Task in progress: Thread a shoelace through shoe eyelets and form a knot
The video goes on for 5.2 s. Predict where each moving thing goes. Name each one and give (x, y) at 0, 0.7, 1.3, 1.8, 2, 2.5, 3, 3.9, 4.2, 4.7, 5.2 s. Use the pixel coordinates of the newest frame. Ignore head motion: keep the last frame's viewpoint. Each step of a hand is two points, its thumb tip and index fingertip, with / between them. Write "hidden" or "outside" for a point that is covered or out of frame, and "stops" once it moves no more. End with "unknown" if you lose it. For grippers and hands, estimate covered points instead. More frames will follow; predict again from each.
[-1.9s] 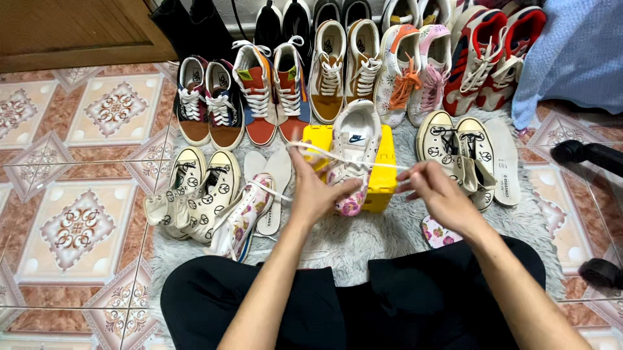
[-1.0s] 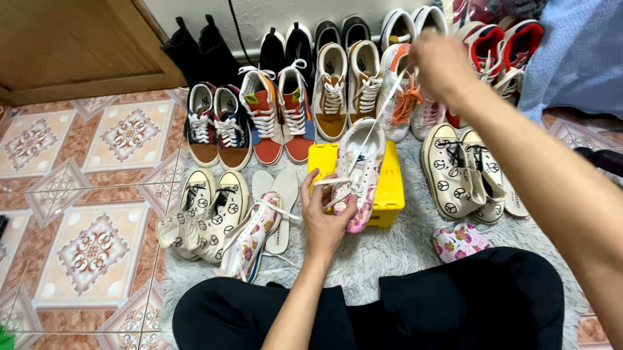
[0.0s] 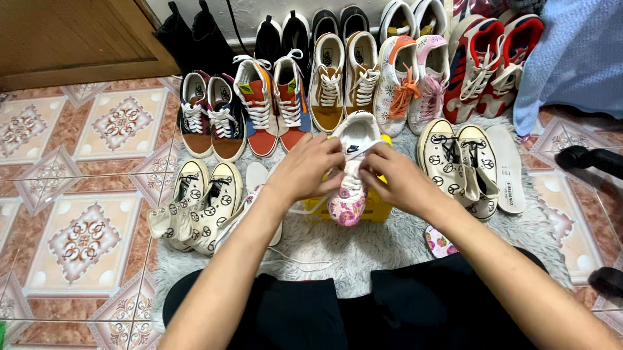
white shoelace: (351, 175) (354, 179) (353, 181) (352, 180) (352, 180) (352, 180) (352, 189) (351, 187) (350, 189) (339, 190) (338, 188)
left hand: (340, 176)/(340, 166) (347, 180)/(341, 174) (340, 176)/(340, 167) (355, 193)/(344, 134) (370, 206)/(330, 151) (373, 209)/(332, 165) (369, 206)/(339, 190) (344, 200)/(339, 203) (340, 205)/(336, 204) (201, 274)/(206, 264) (146, 267)/(129, 267)
right hand: (365, 177)/(361, 172) (367, 167)/(367, 169) (362, 174)/(363, 172) (355, 157)/(357, 151) (343, 156)/(347, 153) (347, 152)/(349, 154) (349, 153)/(347, 155) (350, 150)/(345, 151) (352, 149)/(346, 150) (355, 149)/(348, 143) (368, 151)/(368, 143)

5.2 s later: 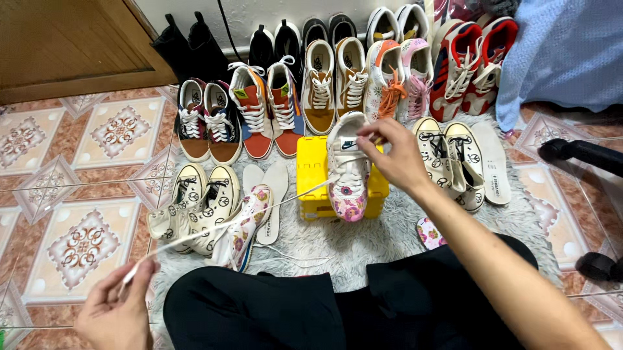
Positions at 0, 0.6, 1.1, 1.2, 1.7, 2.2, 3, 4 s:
white shoelace: (331, 181) (348, 177) (352, 175) stops
left hand: (150, 259)/(134, 260) (192, 165)/(186, 164) (340, 190)/(342, 184) (342, 185)/(344, 182) (343, 185)/(345, 182) (340, 182)/(342, 181) (342, 176)/(342, 175) (346, 170)/(345, 169)
right hand: (357, 144)/(356, 137) (374, 164)/(372, 159) (372, 164)/(369, 156) (371, 165)/(367, 157) (368, 166)/(365, 162) (361, 168)/(356, 167) (361, 164)/(356, 163) (357, 169)/(354, 170)

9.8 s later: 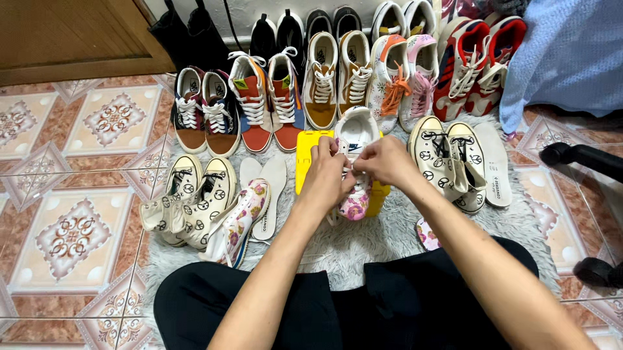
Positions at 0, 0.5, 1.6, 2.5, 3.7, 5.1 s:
white shoelace: (353, 172) (354, 171) (369, 159) (370, 163) (358, 177) (360, 173)
left hand: (348, 176)/(345, 171) (346, 172)/(344, 167) (345, 176)/(342, 164) (352, 179)/(347, 158) (351, 178)/(347, 174) (347, 178)/(342, 168)
right hand: (353, 164)/(356, 165) (358, 169)/(356, 165) (492, 137)/(485, 131) (594, 97)/(597, 94) (362, 178)/(364, 170) (380, 180)/(375, 178)

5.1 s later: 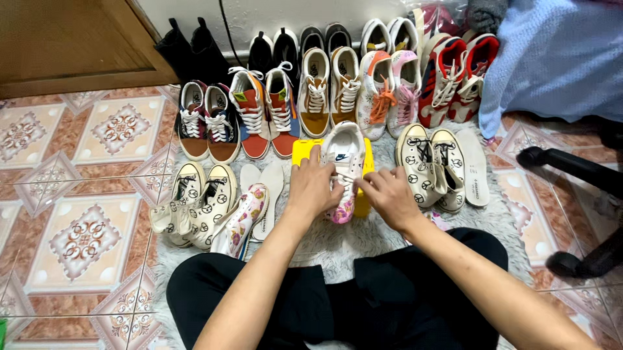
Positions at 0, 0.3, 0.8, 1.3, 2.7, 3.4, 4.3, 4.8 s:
white shoelace: (347, 179) (346, 176) (350, 177) (350, 177) (351, 174) (349, 178) (345, 175) (334, 171)
left hand: (335, 183)/(331, 175) (334, 184)/(328, 177) (343, 173)/(333, 172) (335, 175)/(330, 175) (346, 172)/(346, 172) (347, 173)/(354, 174) (342, 171)/(340, 167) (279, 151)/(277, 146)
right hand: (364, 185)/(359, 183) (378, 180)/(373, 181) (364, 182)/(364, 180) (370, 178)/(375, 178) (359, 175)/(358, 173) (357, 179)/(362, 178) (353, 172)/(348, 167) (356, 174)/(356, 177)

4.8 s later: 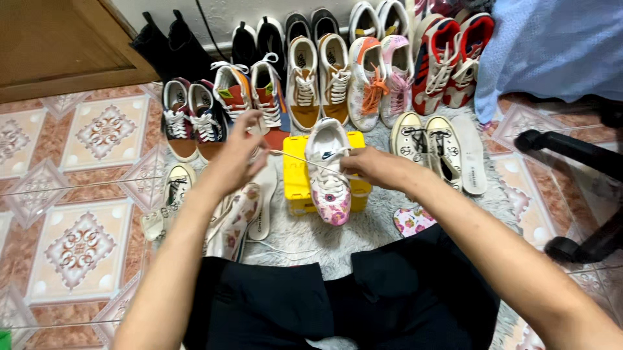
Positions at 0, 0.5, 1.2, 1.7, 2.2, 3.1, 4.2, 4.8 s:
white shoelace: (326, 173) (319, 178) (337, 182) (339, 179) (336, 178) (339, 177) stops
left hand: (267, 154)/(264, 150) (167, 179)/(167, 178) (336, 175)/(340, 168) (340, 172)/(342, 165) (340, 175)/(344, 168) (342, 175)/(341, 173) (343, 164)/(347, 161) (339, 167)/(345, 163)
right hand: (349, 173)/(349, 176) (358, 172)/(345, 177) (345, 180)/(346, 181) (346, 173)/(352, 181) (339, 174)/(345, 183) (344, 177)/(352, 188) (353, 167)/(351, 170) (360, 171)/(353, 163)

